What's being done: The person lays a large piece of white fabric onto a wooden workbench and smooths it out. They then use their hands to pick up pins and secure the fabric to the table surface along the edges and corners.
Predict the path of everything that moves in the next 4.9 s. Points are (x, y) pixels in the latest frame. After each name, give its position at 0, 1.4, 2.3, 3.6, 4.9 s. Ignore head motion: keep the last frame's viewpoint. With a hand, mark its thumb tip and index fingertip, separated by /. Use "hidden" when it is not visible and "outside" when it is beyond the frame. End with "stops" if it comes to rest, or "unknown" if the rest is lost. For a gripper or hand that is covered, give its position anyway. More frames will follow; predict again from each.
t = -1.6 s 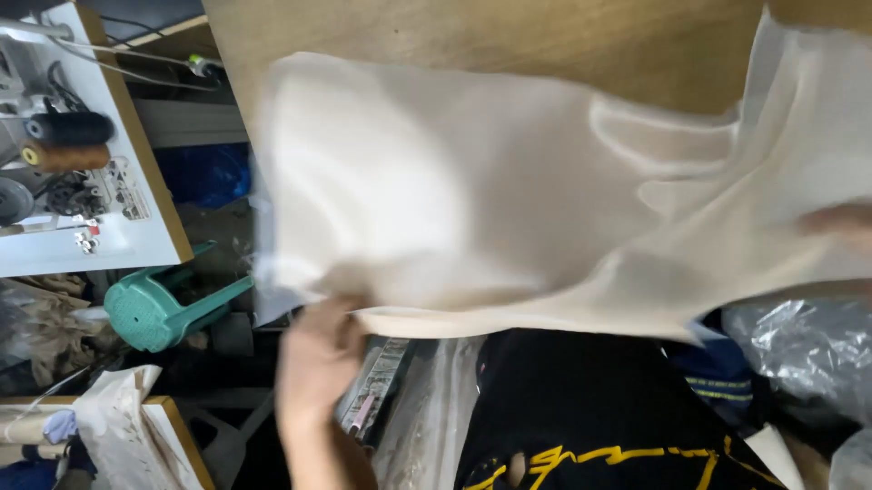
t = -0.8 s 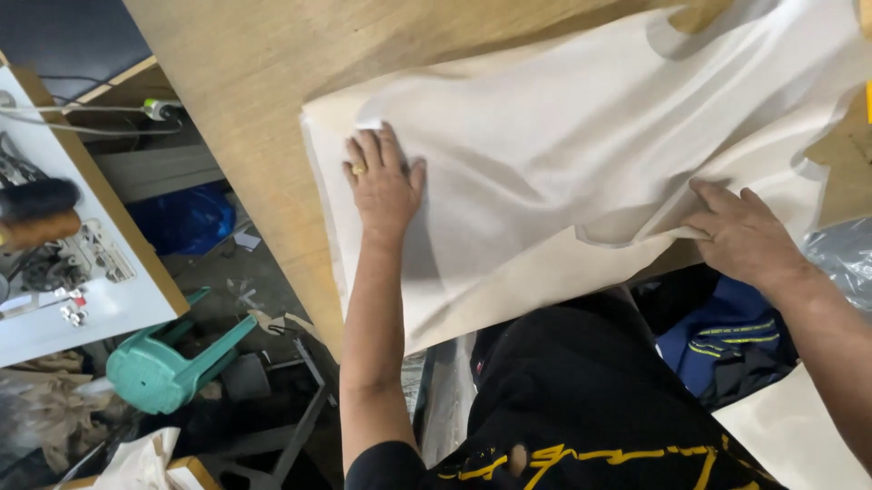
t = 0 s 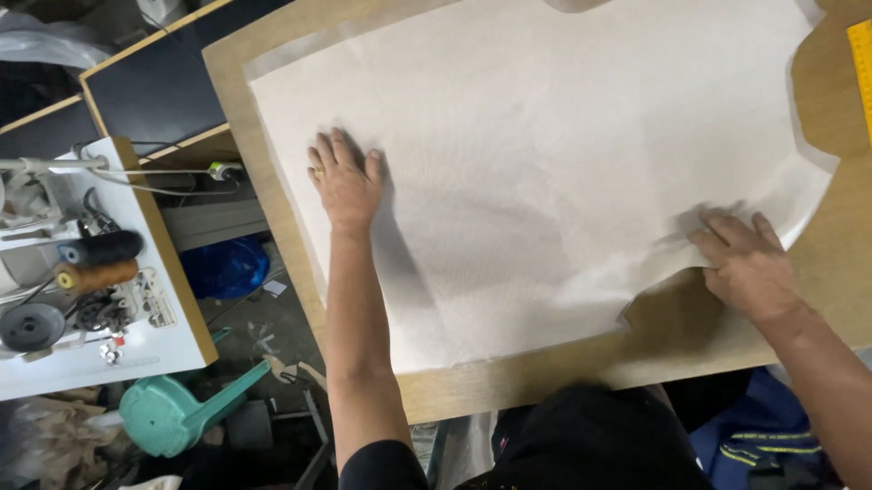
large white fabric piece: (525, 170) (523, 251) (479, 226) (488, 281) (475, 300)
left hand: (379, 154)/(335, 132) (370, 340)/(365, 339) (341, 350)/(343, 337) (359, 360)/(362, 359) (417, 382)/(428, 375)
right hand: (720, 268)/(695, 230) (786, 222)/(752, 199) (629, 279)/(628, 278) (643, 288)/(640, 279) (515, 342)/(523, 349)

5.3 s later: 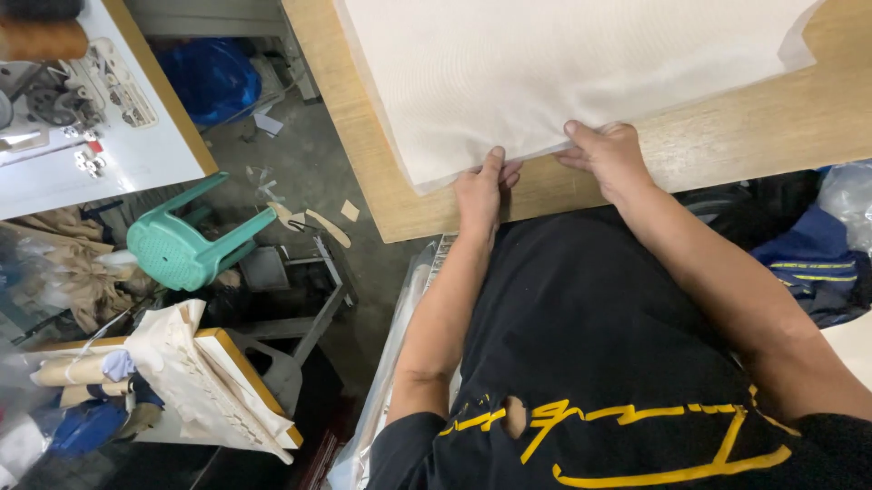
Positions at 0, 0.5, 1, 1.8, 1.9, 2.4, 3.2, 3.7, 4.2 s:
large white fabric piece: (552, 48) outside outside outside outside outside outside outside outside
left hand: (501, 142)/(506, 158) (461, 150)/(464, 165) (455, 151)/(455, 168) (489, 138)/(499, 159) (539, 124)/(546, 144) (692, 74)/(671, 104) (713, 97)/(694, 99) (836, 74)/(818, 83) (814, 66)/(803, 43)
right hand: (566, 122)/(573, 136) (764, 57)/(749, 73) (756, 58)/(763, 60) outside/(853, 10) outside outside outside outside outside

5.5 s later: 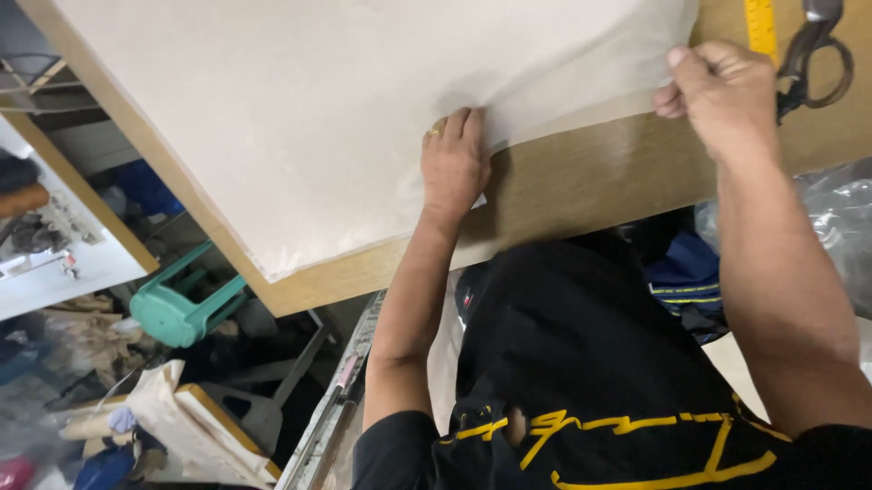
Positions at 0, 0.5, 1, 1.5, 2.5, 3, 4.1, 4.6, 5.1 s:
large white fabric piece: (347, 75) (370, 92) (347, 76) (348, 30) (373, 16) (370, 13) (393, 119) (441, 53) (441, 53)
left hand: (476, 151)/(479, 114) (469, 190)/(470, 179) (473, 169)/(480, 151) (541, 130)/(548, 115) (556, 135)/(557, 120) (555, 144)/(557, 121) (475, 215)/(464, 199) (477, 230)/(459, 215) (329, 272)/(310, 267)
right hand: (673, 54)/(665, 79) (659, 97)/(658, 99) (654, 101)/(652, 99) (658, 81)/(658, 84) (668, 18)/(677, 22) (677, 5)/(690, 14) (716, 37)/(726, 38) (653, 101)/(669, 49) (485, 166)/(480, 120)

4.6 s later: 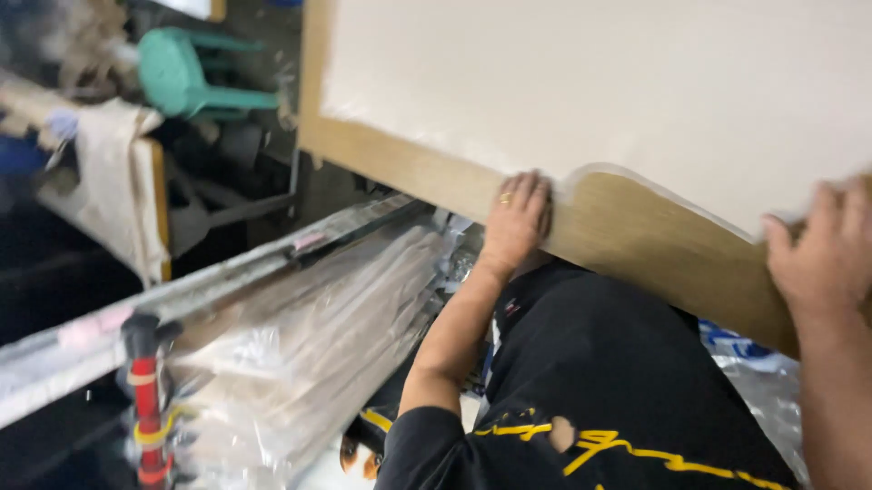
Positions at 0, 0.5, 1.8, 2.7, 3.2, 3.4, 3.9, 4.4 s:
large white fabric piece: (599, 61) (599, 61) (599, 61) (447, 47) (444, 53) (435, 48) (431, 54) (395, 51)
left hand: (549, 203)/(546, 181) (395, 139)/(379, 123) (364, 144)/(360, 118) (404, 135)/(409, 126) (406, 129)/(409, 124) (414, 134)/(411, 116) (400, 132)/(404, 128) (353, 122)/(356, 116)
right hand: (768, 217)/(821, 187) (604, 160)/(642, 119) (442, 187)/(445, 156) (445, 150)/(451, 146) (446, 143)/(452, 141) (443, 137)/(448, 137) (441, 147)/(444, 149) (430, 135)/(432, 151)

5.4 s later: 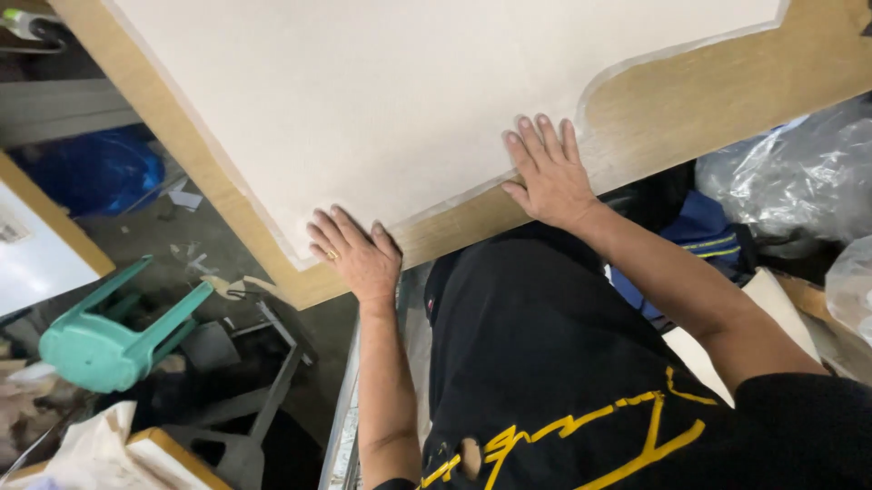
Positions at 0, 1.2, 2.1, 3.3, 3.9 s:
large white fabric piece: (422, 61) (422, 61) (422, 61) outside outside
left hand: (381, 223)/(334, 207) (341, 242)/(297, 235) (195, 85)/(138, 83) (189, 78)/(192, 80) (155, 64)/(179, 71)
right hand: (499, 185)/(506, 135) (479, 165)/(493, 101) (512, 105)/(543, 33) (519, 76)/outside (535, 60)/outside

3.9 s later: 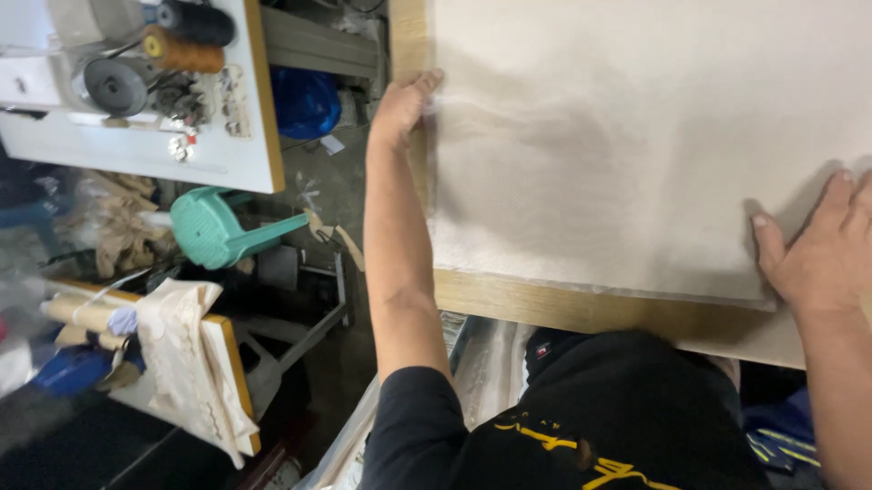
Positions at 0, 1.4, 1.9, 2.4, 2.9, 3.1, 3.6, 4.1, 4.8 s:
large white fabric piece: (668, 116) (663, 118) (664, 118) (636, 100) stops
left hand: (438, 73)/(445, 82) (462, 83)/(444, 98) (457, 55)/(456, 78) (485, 173)/(452, 143) (486, 240)/(446, 217) (490, 243)/(447, 219) (488, 268)/(453, 243) (454, 307)/(430, 285) (474, 288)/(443, 265)

